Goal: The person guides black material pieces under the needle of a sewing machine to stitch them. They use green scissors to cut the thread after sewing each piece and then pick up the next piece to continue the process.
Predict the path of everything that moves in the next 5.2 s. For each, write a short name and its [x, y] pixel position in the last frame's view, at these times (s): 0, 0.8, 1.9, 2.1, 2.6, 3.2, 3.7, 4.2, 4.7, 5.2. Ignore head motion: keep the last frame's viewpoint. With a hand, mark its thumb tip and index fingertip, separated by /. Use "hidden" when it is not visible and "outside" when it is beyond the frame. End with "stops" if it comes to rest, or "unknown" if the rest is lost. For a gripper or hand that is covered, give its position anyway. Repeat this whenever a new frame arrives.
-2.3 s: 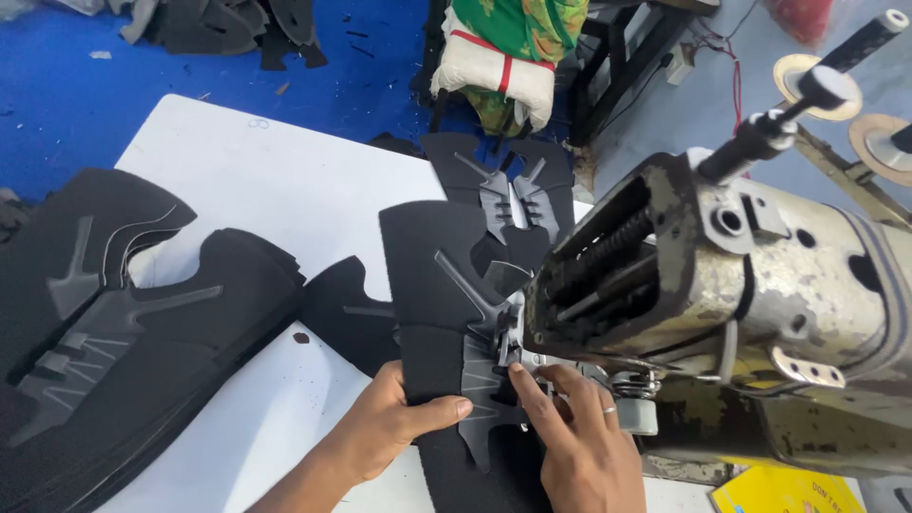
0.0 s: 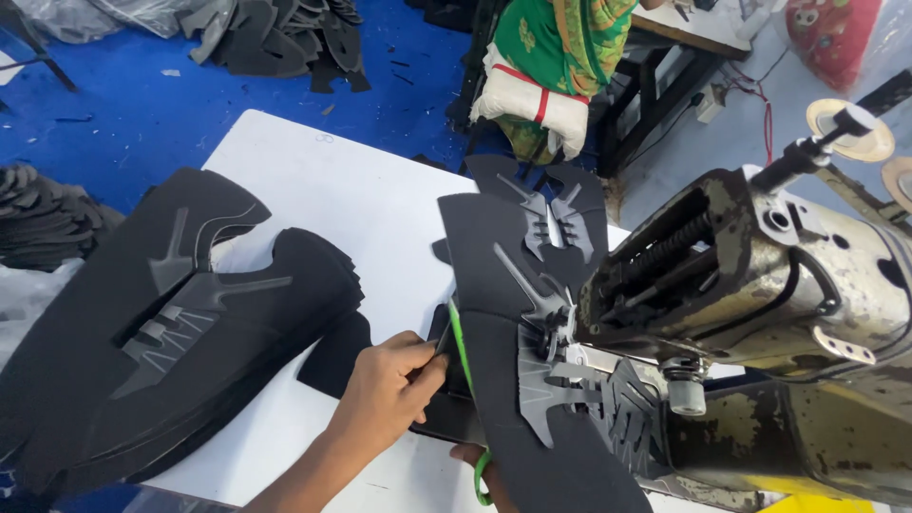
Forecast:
black shoe upper with grey overlay: [539, 363] [563, 398] [510, 381] [501, 357] [507, 357] [517, 365] stops
black shoe upper with grey overlay: [392, 378] [438, 122] hidden hidden hidden hidden hidden hidden hidden hidden
left hand: [443, 366]/[444, 369] [531, 319]/[533, 271] [515, 340]/[516, 283] [525, 314]/[547, 274] [551, 301]/[568, 291] [507, 334]/[498, 268] [518, 374]/[508, 289] [519, 362]/[515, 293] [520, 366]/[516, 294] [514, 350]/[515, 301]

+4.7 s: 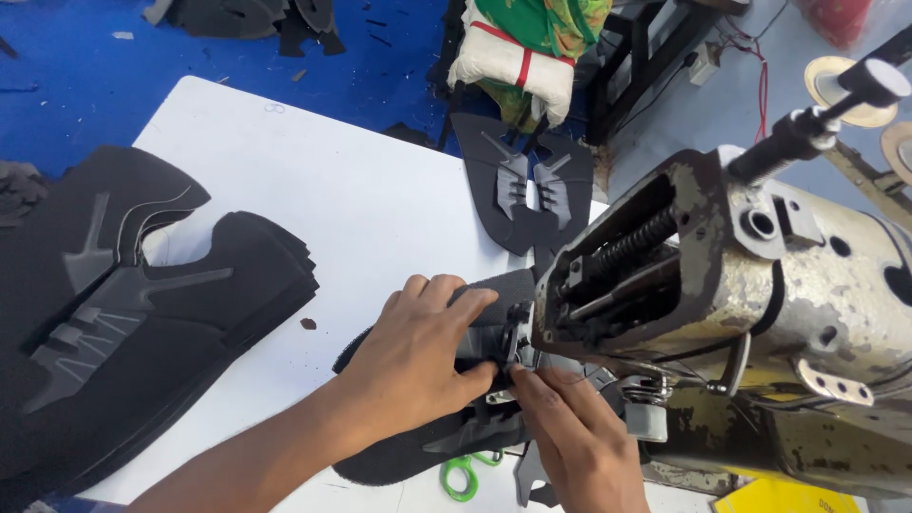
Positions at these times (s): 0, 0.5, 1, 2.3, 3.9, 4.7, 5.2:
black shoe upper with grey overlay: [484, 373] [483, 378] [479, 386] [488, 388] [492, 371] [512, 377] [515, 372]
left hand: [487, 376]/[484, 294] [480, 358]/[482, 301] [501, 374]/[479, 306] [501, 377]/[484, 298] [493, 348]/[512, 264] [491, 390]/[479, 355] [486, 384]/[472, 357]
right hand: [526, 406]/[519, 367] [522, 396]/[523, 372] [519, 397]/[516, 374] [543, 394]/[543, 361] [416, 467]/[407, 458] [580, 436]/[626, 385] [538, 459]/[617, 412]

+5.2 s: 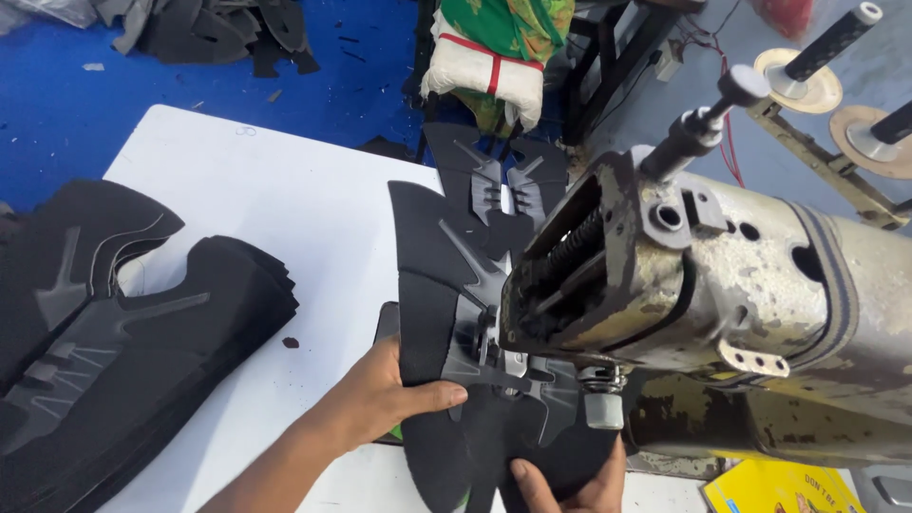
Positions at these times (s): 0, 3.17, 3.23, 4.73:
black shoe upper with grey overlay: [492, 378] [481, 391] [480, 392] [460, 383]
left hand: [459, 391]/[448, 367] [473, 395]/[463, 308] [473, 396]/[464, 308] [453, 358]/[450, 342]

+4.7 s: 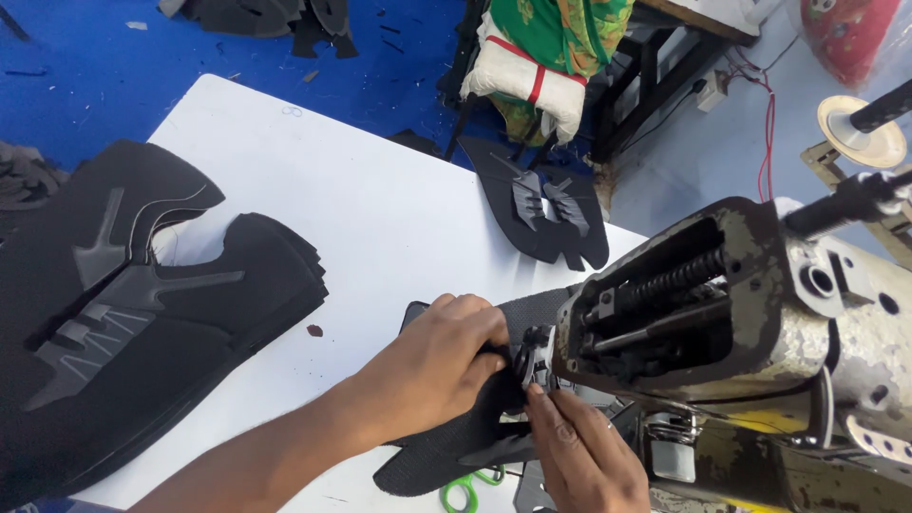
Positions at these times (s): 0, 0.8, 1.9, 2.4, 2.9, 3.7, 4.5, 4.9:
left hand: [495, 365]/[493, 348] [502, 383]/[500, 345] [508, 382]/[496, 342] [501, 372]/[498, 338] [507, 376]/[495, 338] [518, 388]/[495, 341] [513, 392]/[496, 335] [512, 385]/[507, 324]
right hand: [533, 418]/[535, 388] [528, 407]/[531, 389] [552, 420]/[544, 394] [547, 431]/[525, 382] [534, 432]/[525, 384] [557, 425]/[530, 395] [555, 421]/[537, 390] [562, 423]/[545, 379]

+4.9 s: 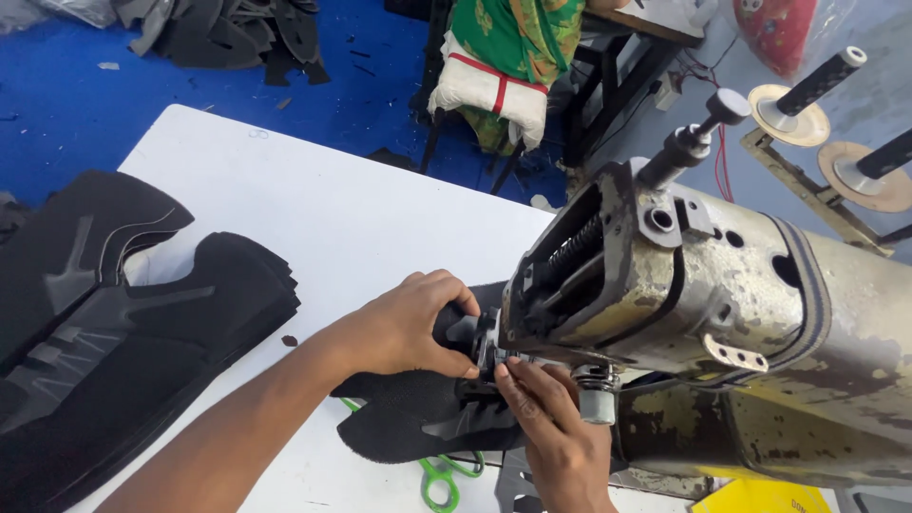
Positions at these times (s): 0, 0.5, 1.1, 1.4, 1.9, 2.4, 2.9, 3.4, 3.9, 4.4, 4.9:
black shoe upper with grey overlay: [463, 385] [459, 382] [461, 382] [469, 375] [472, 373] [473, 370] [485, 374] [488, 373] [486, 362] [487, 369] [446, 362]
left hand: [469, 378]/[464, 322] [467, 377]/[478, 317] [467, 350]/[492, 294] [457, 368]/[463, 341] [454, 377]/[443, 355] [457, 375]/[430, 366] [460, 370]/[436, 356] [458, 373]/[446, 353] [463, 375]/[456, 355] [455, 354]/[443, 333] [484, 402]/[478, 396]
right hand: [522, 411]/[499, 369] [510, 413]/[494, 373] [425, 499]/[420, 488] [538, 432]/[543, 412] [528, 414]/[496, 371] [545, 417]/[497, 367] [595, 473]/[597, 433] [547, 450]/[592, 406] [515, 447]/[545, 402] [519, 462]/[556, 417] [593, 393]/[596, 377]

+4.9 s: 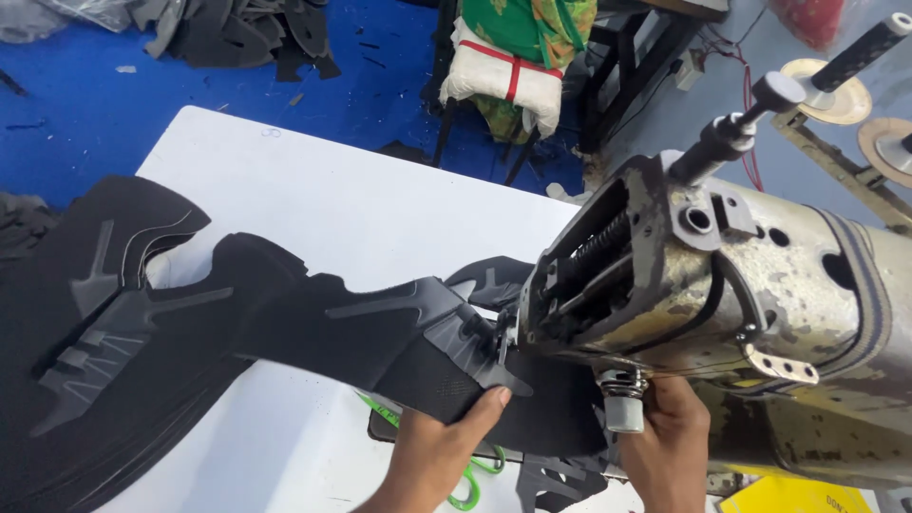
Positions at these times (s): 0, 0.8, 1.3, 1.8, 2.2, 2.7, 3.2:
black shoe upper with grey overlay: [463, 356] [508, 350] [518, 356] [515, 364] [514, 367] [510, 362] [507, 348]
left hand: [504, 397]/[497, 390] [482, 359]/[480, 319] [504, 371]/[474, 283] [513, 374]/[506, 326] [500, 368]/[510, 327] [495, 370]/[507, 325] [487, 355]/[501, 303]
right hand: [616, 386]/[619, 370] [560, 446]/[566, 427] [561, 443]/[579, 406] [564, 437]/[587, 394] [566, 433]/[585, 389] [570, 428]/[586, 388] [580, 389]/[595, 367]

